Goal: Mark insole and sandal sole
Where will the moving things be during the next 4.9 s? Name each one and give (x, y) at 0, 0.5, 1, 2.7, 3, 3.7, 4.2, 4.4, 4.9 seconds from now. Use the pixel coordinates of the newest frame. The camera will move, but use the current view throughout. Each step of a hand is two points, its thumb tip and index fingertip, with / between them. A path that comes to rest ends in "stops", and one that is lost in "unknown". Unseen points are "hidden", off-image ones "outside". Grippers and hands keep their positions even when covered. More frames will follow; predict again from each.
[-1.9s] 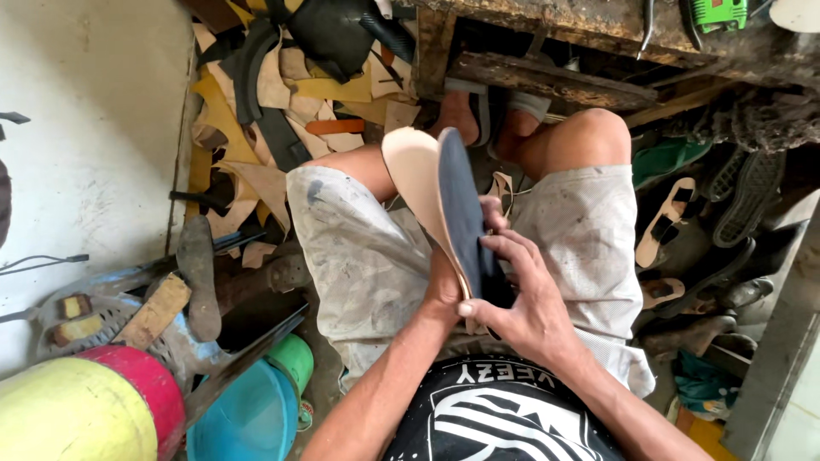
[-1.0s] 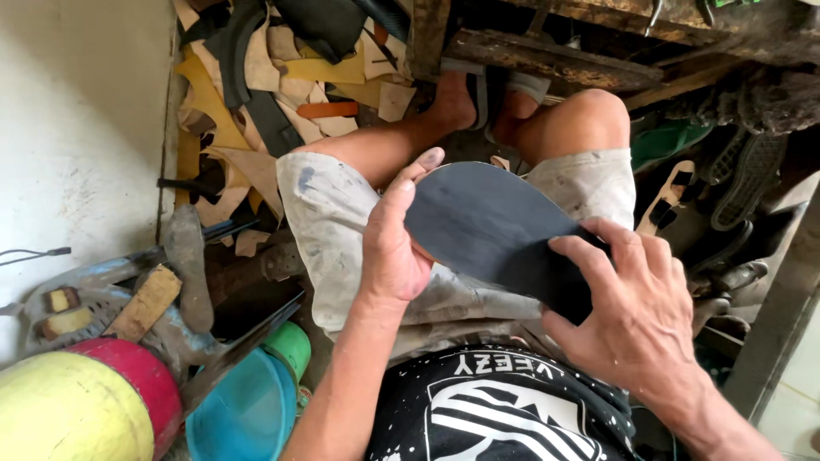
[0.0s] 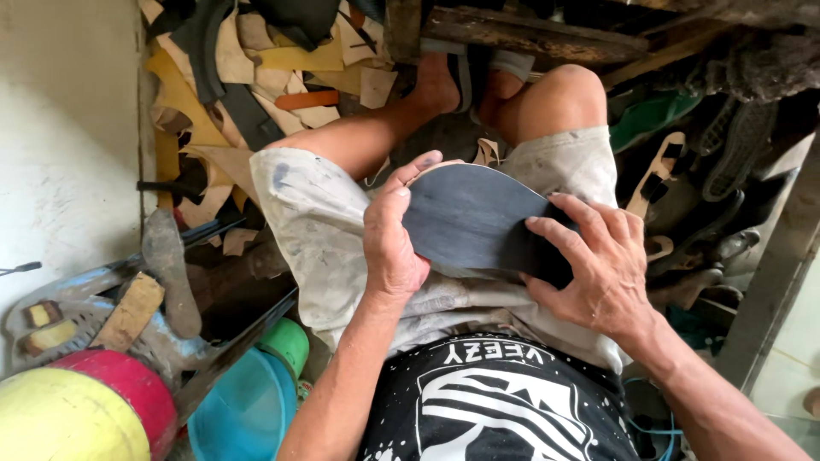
stacked black sandal soles and tan insoles: (493, 224) (510, 225) (535, 240) (563, 302) (562, 301) (571, 291) (587, 301) (600, 295) (590, 306)
orange pencil: hidden hidden hidden hidden hidden (642, 240) (695, 293) (717, 309) (681, 340)
left hand: (404, 191)/(436, 159) (416, 173)/(434, 155) (423, 195)/(438, 174) (485, 292)/(495, 272) (486, 293)/(490, 253) (532, 308)/(544, 277) (551, 341)/(551, 318) (558, 334)/(566, 326) (537, 368)/(545, 364)
right hand: (529, 272)/(534, 222) (536, 273)/(577, 200) (640, 241)/(645, 220) unknown

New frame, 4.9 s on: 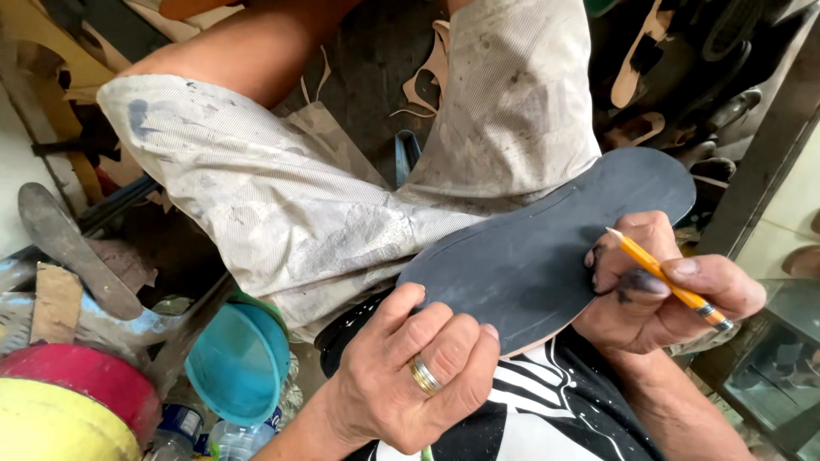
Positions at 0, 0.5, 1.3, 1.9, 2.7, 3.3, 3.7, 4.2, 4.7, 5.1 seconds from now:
stacked black sandal soles and tan insoles: (548, 251) (540, 251) (564, 247) (562, 229) (555, 226) (552, 227) (558, 227) (537, 272) (548, 223) (553, 216)
orange pencil: (669, 279) (638, 288) (677, 274) (623, 274) (602, 283) (603, 277) (612, 268) (550, 152) (540, 257) (508, 250)
left hand: (476, 350)/(489, 338) (455, 362)/(471, 353) (521, 352)/(529, 353) (484, 320)/(490, 317) (444, 308)/(460, 314) (443, 306)/(455, 309) (444, 301)/(453, 300) (458, 276)/(446, 281) (441, 253)/(422, 254) (446, 256)/(430, 257)
right hand: (668, 271)/(679, 275) (631, 268)/(644, 284) (674, 281)/(691, 273) (611, 260)/(635, 261) (584, 263)/(611, 271) (574, 262)/(606, 263) (589, 243)/(614, 249) (534, 161)/(552, 136) (532, 256)/(542, 245) (497, 255)/(505, 244)

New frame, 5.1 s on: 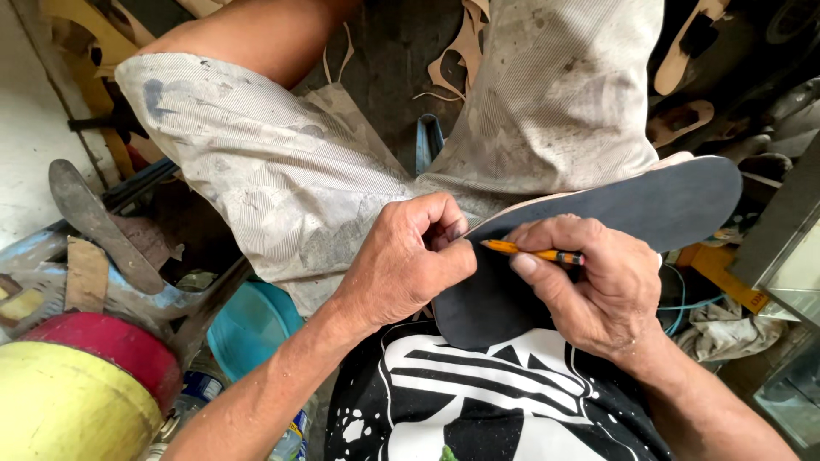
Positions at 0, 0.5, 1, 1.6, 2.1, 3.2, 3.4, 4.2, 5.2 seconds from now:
stacked black sandal soles and tan insoles: (587, 215) (594, 214) (621, 206) (560, 239) (600, 228) (378, 82) (398, 158) (529, 232) (531, 226)
orange pencil: (533, 251) (527, 250) (539, 232) (641, 175) (732, 219) (625, 235) (676, 226) (695, 204) (673, 220)
left hand: (465, 252)/(447, 254) (464, 252)/(449, 251) (467, 252)/(458, 259) (483, 277)/(475, 289) (484, 268)/(484, 272) (459, 213)/(445, 132) (335, 171)/(338, 107) (473, 261)/(482, 229) (524, 232)/(532, 205)
right hand: (521, 256)/(531, 244) (515, 252)/(524, 238) (525, 241)/(537, 220) (656, 180)/(646, 165) (745, 227)/(749, 204) (539, 238)/(575, 237) (583, 218)/(610, 208) (575, 229)/(608, 195) (586, 213)/(618, 174)

